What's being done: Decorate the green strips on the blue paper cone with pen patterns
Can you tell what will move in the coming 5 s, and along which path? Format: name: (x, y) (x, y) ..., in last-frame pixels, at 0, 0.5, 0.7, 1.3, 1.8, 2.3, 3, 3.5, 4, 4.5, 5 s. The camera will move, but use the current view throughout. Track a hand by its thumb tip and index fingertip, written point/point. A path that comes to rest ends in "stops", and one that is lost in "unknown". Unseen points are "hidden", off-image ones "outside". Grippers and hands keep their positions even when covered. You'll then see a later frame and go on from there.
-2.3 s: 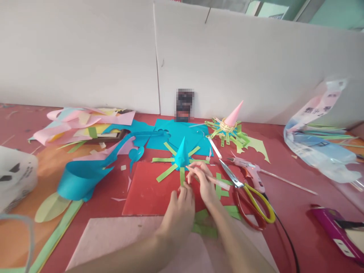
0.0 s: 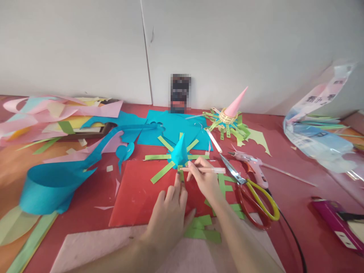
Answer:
right hand: (189, 162)/(194, 171) (189, 163)/(195, 173) (189, 163)/(194, 173) (191, 161)/(196, 171) (191, 162)/(196, 171) (189, 162)/(195, 171) (196, 160)/(200, 170) (190, 161)/(196, 172) stops

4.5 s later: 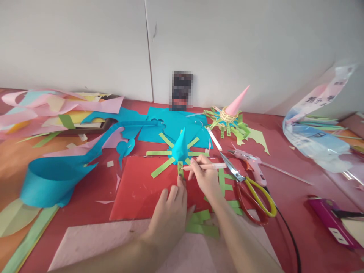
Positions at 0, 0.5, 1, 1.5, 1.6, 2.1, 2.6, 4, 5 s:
pale pink pen: (204, 167) (205, 166) (207, 166) (213, 169) (213, 169) (204, 166) (204, 167) (204, 167) (201, 169)
left hand: (190, 203)/(186, 183) (190, 202)/(185, 182) (190, 203)/(187, 181) (194, 212)/(188, 187) (194, 213)/(187, 186) (193, 210)/(187, 184) (193, 208)/(186, 183) (194, 208)/(187, 184) (189, 212)/(186, 191)
right hand: (191, 159)/(196, 170) (191, 159)/(196, 170) (194, 159)/(199, 169) (201, 158)/(204, 169) (201, 158)/(204, 169) (192, 159)/(197, 170) (192, 160)/(197, 170) (191, 161)/(196, 172) (189, 161)/(192, 170)

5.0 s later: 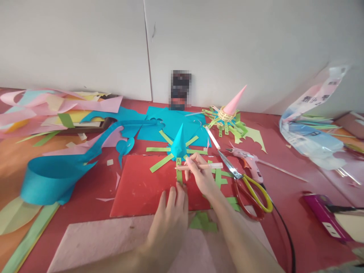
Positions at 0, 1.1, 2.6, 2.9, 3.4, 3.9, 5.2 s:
pale pink pen: (199, 167) (200, 166) (204, 171) (204, 170) (211, 180) (206, 178) (203, 180)
left hand: (188, 209)/(185, 188) (175, 207)/(178, 187) (187, 207)/(178, 187) (188, 209)/(179, 188) (185, 211)/(180, 188) (186, 210)/(179, 191) (186, 209)/(179, 194)
right hand: (188, 159)/(190, 167) (190, 157)/(188, 165) (187, 163)/(195, 175) (189, 162)/(195, 174) (192, 168)/(200, 182) (187, 170)/(193, 182) (186, 172)/(193, 184)

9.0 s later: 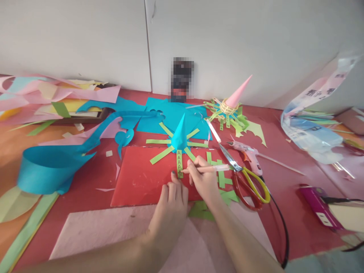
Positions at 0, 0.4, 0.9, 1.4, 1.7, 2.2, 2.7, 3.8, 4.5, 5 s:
pale pink pen: (205, 169) (206, 169) (205, 169) (206, 170) (206, 169) (206, 169) (205, 169) (208, 168) (224, 162) (233, 161)
left hand: (185, 198)/(179, 184) (186, 198)/(179, 184) (184, 198)/(179, 184) (184, 198)/(178, 185) (185, 198)/(179, 184) (186, 198)/(179, 184) (184, 199)/(179, 184) (186, 198)/(179, 184) (170, 188)/(179, 189) (175, 130)/(172, 126)
right hand: (189, 161)/(194, 174) (188, 161)/(194, 174) (188, 162)/(194, 174) (190, 160)/(195, 174) (189, 161)/(196, 174) (190, 161)/(196, 173) (188, 162)/(195, 174) (191, 162)/(198, 173) (208, 152)/(212, 166) (217, 149)/(219, 163)

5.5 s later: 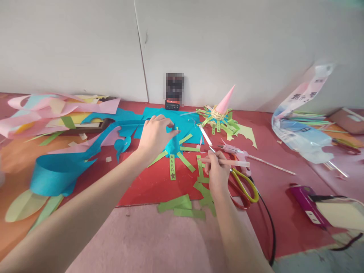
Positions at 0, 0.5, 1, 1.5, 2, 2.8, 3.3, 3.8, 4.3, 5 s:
blue paper cone with green strips: (173, 142) (160, 99) (170, 141) (170, 134) (170, 145) stops
pale pink pen: (225, 162) (226, 159) (225, 160) (225, 160) (225, 160) (200, 162) (196, 161) (191, 162) (191, 163) (194, 162)
left hand: (178, 130)/(173, 130) (171, 109)/(173, 108) (175, 128)/(174, 128) (171, 119)/(171, 118) (177, 132)/(174, 132) (183, 190)/(179, 173) (179, 191)/(176, 176) stops
right hand: (210, 152)/(212, 164) (224, 149)/(225, 156) (219, 149)/(221, 161) (216, 149)/(219, 163) (216, 150)/(218, 164) (189, 154)/(191, 163) (184, 154)/(187, 159) (180, 157)/(184, 164) (179, 157)/(184, 163) (184, 156)/(188, 164)

